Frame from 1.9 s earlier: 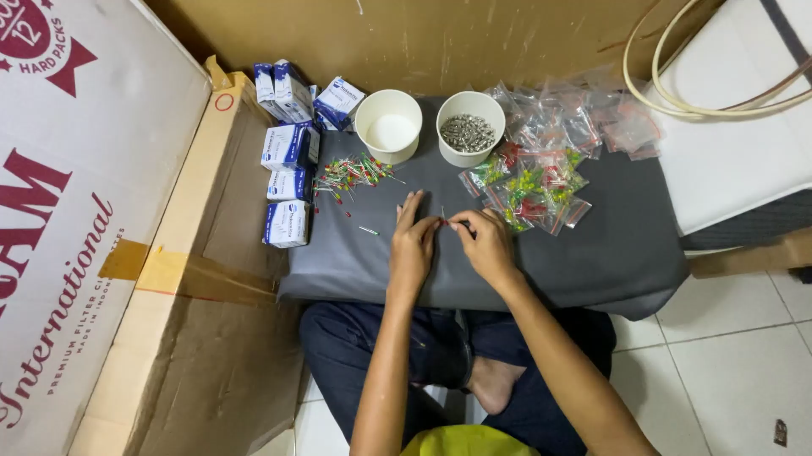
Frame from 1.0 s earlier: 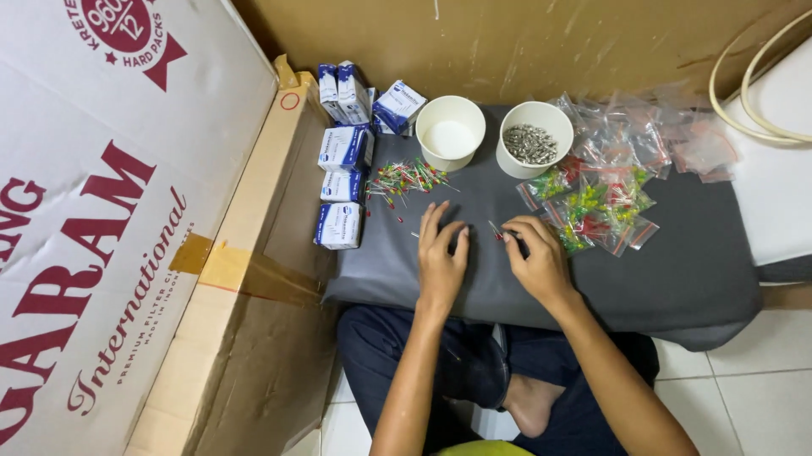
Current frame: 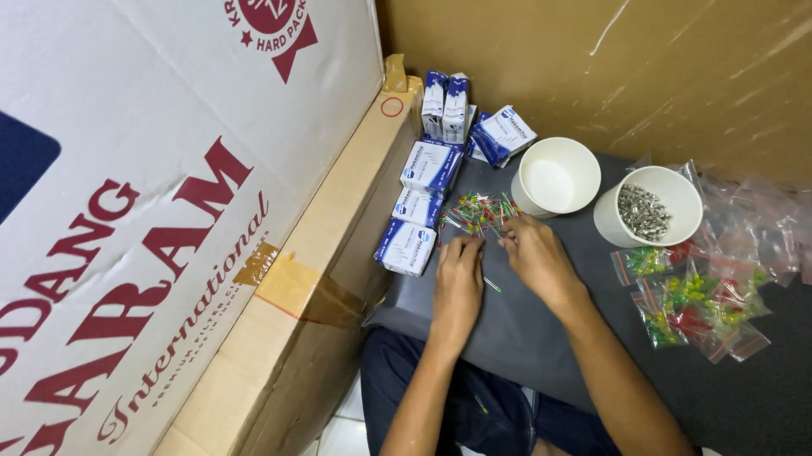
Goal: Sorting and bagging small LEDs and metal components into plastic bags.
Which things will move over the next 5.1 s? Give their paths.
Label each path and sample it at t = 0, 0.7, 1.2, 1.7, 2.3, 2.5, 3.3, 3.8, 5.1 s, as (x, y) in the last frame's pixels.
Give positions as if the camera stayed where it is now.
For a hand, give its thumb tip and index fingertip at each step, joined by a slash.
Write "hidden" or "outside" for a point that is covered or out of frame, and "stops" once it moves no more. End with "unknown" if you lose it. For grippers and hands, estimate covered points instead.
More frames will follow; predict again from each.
red LED: hidden (500, 239) (524, 255) (595, 292) (591, 308) (589, 306) (591, 303) (589, 300) hidden
red LED: hidden (485, 240) (488, 244) (562, 288) (571, 309) (570, 308) hidden hidden hidden
left hand: (479, 256)/(485, 242) (479, 251)/(483, 234) (483, 250)/(483, 228) (563, 295)/(559, 278) (572, 312)/(575, 296) (569, 312)/(575, 301) (575, 318)/(581, 308) (581, 314)/(587, 300) (578, 311)/(586, 302)
right hand: (505, 241)/(502, 231) (508, 245)/(508, 243) (520, 257)/(520, 254) (599, 303)/(599, 293) (592, 315)/(595, 307) (591, 315)/(594, 305) (595, 314)/(598, 303) (598, 313)/(597, 307) (609, 313)/(609, 306)

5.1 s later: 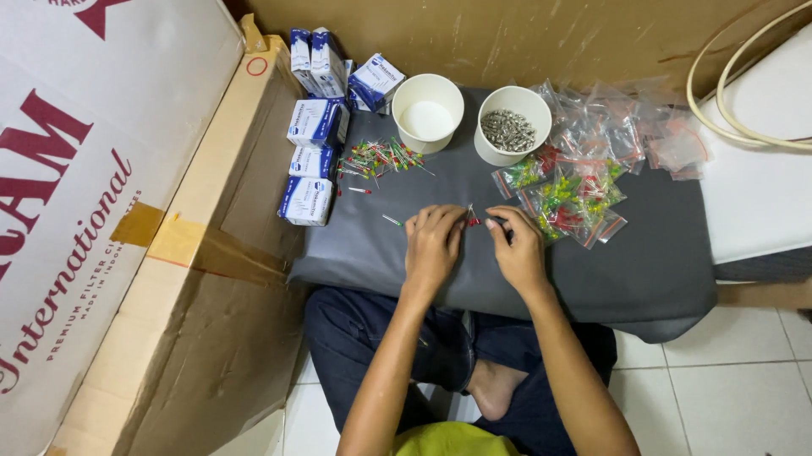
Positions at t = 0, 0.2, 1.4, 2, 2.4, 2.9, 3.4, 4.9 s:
red LED: hidden hidden hidden (397, 176) (418, 190) (496, 214) (482, 216) hidden
left hand: (462, 224)/(467, 214) (462, 224)/(466, 213) (366, 195)/(370, 186) (365, 194)/(373, 184) (374, 190)/(381, 192) (460, 215)/(467, 216) (467, 219)/(473, 216) (418, 200)/(419, 196)
right hand: (490, 221)/(488, 214) (489, 220)/(486, 212) (386, 180)/(380, 178) (401, 178)/(395, 176) (428, 194)/(421, 190) (500, 222)/(500, 214) (486, 216)/(488, 210) (454, 193)/(451, 181)

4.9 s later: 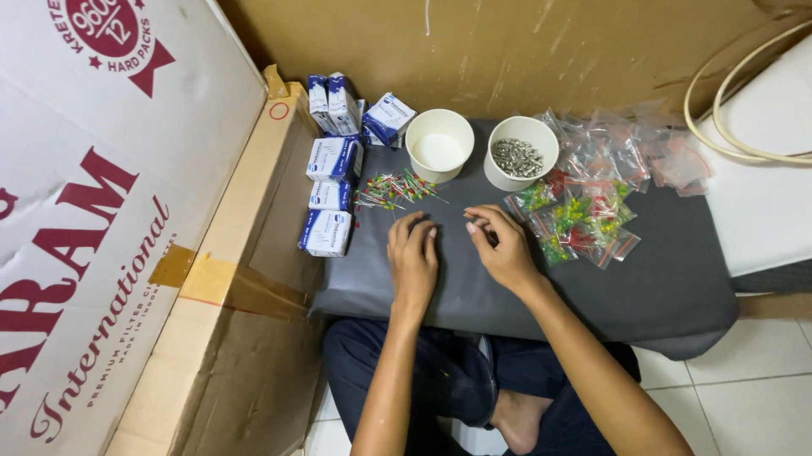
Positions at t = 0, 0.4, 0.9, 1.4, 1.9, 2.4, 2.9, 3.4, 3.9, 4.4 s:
red LED: hidden hidden hidden (403, 195) (407, 200) (429, 214) (506, 249) (495, 240) stops
left hand: (433, 231)/(434, 227) (398, 210)/(396, 202) (389, 203)/(383, 189) (390, 200)/(386, 189) (397, 200)/(393, 193) (398, 200)/(395, 201) (464, 249)/(461, 248) (468, 248)/(462, 246) (477, 248)/(473, 243) (479, 251)/(475, 243)
right hand: (469, 223)/(466, 211) (418, 203)/(410, 177) (406, 194)/(398, 182) (409, 194)/(407, 193) (422, 197)/(420, 200) (447, 214)/(445, 215) (526, 246)/(522, 244) (502, 230)/(507, 230) (505, 254)/(502, 237) (499, 253)/(493, 234)

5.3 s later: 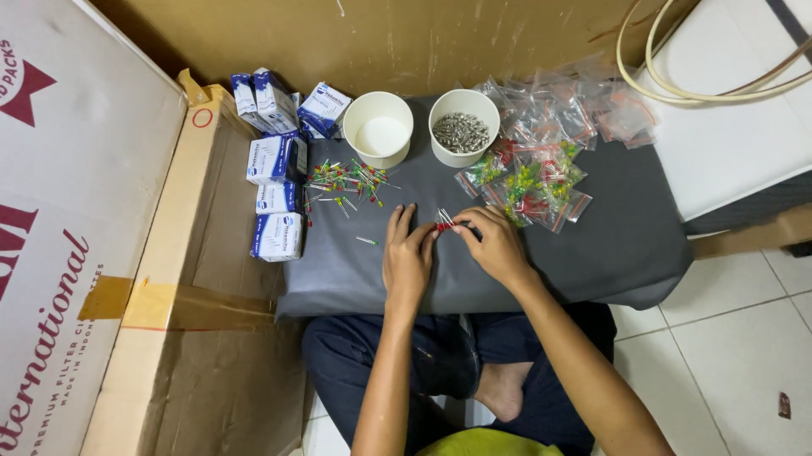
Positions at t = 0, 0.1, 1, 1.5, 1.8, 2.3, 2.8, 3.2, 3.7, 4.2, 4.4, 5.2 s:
red LED: hidden hidden hidden hidden hidden hidden hidden (362, 187) (377, 181) (409, 204) (418, 205) (471, 206)
left hand: (438, 234)/(434, 226) (438, 233)/(434, 226) (436, 235)/(430, 225) (419, 230)/(412, 218) (376, 214)/(377, 204) (354, 197)/(346, 182) (352, 193)/(351, 188) (349, 190)/(349, 193) (350, 191)/(353, 190) (355, 196)/(363, 188) (372, 200)/(366, 192) (395, 209)/(395, 209)
right hand: (458, 226)/(453, 220) (458, 227)/(454, 220) (457, 227)/(453, 222) (461, 214)/(456, 208) (442, 198)/(436, 191) (378, 200)/(371, 186) (378, 194)/(377, 191) (368, 185)/(368, 186) (383, 180)/(378, 177) (412, 203)/(405, 195) (421, 207)/(414, 200) (473, 207)/(468, 200)

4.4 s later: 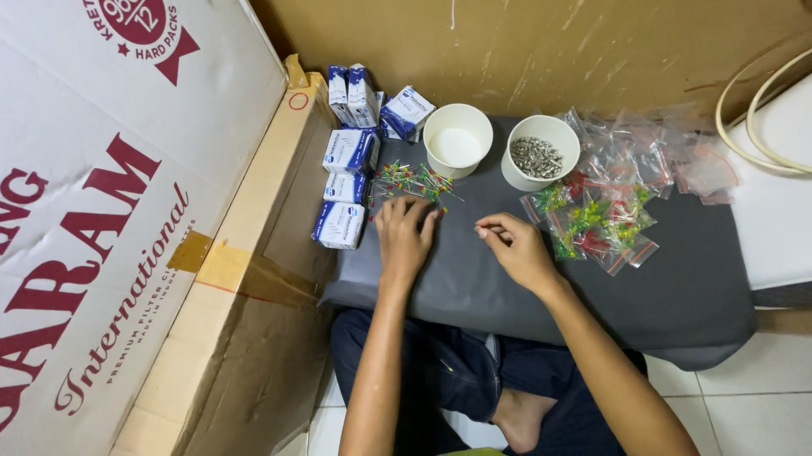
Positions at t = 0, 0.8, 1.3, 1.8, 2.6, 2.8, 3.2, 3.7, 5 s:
red LED: (481, 229) (533, 240) (517, 247) (518, 248) hidden hidden hidden hidden hidden
left hand: (435, 216)/(432, 206) (456, 228)/(455, 228) (488, 244)/(487, 242) (485, 251)/(473, 247) (493, 245)/(493, 241) (495, 245)/(495, 240) (494, 256)/(490, 241) (495, 255)/(491, 251) (498, 258)/(491, 252)
right hand: (484, 231)/(478, 223) (535, 241)/(531, 234) (528, 251)/(520, 246) (529, 254)/(523, 244) (521, 259)/(520, 244) (519, 260)/(520, 243) (522, 256)/(518, 248) (520, 254)/(517, 248) (518, 258)/(512, 251)

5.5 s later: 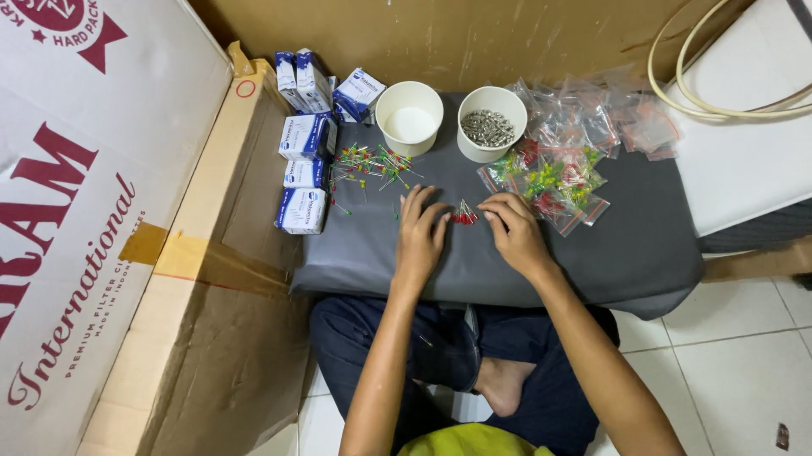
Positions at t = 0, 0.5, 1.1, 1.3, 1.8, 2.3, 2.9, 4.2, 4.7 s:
red LED: hidden hidden hidden hidden hidden (375, 158) (374, 159) (403, 181) (445, 180)
red LED: hidden hidden hidden hidden hidden hidden hidden (373, 177) (423, 192)
left hand: (449, 215)/(447, 207) (397, 194)/(392, 181) (366, 170)/(364, 160) (368, 170)/(365, 165) (362, 172)/(359, 172) (369, 167)/(367, 172) (362, 166)/(363, 171) (376, 176)/(370, 175) (420, 200)/(416, 198)
right hand: (488, 212)/(479, 208) (464, 195)/(457, 185) (379, 161)/(371, 154) (378, 162)/(372, 155) (378, 162)/(373, 153) (384, 153)/(376, 147) (381, 159)/(375, 154) (407, 189)/(409, 181) (451, 187)/(450, 184)

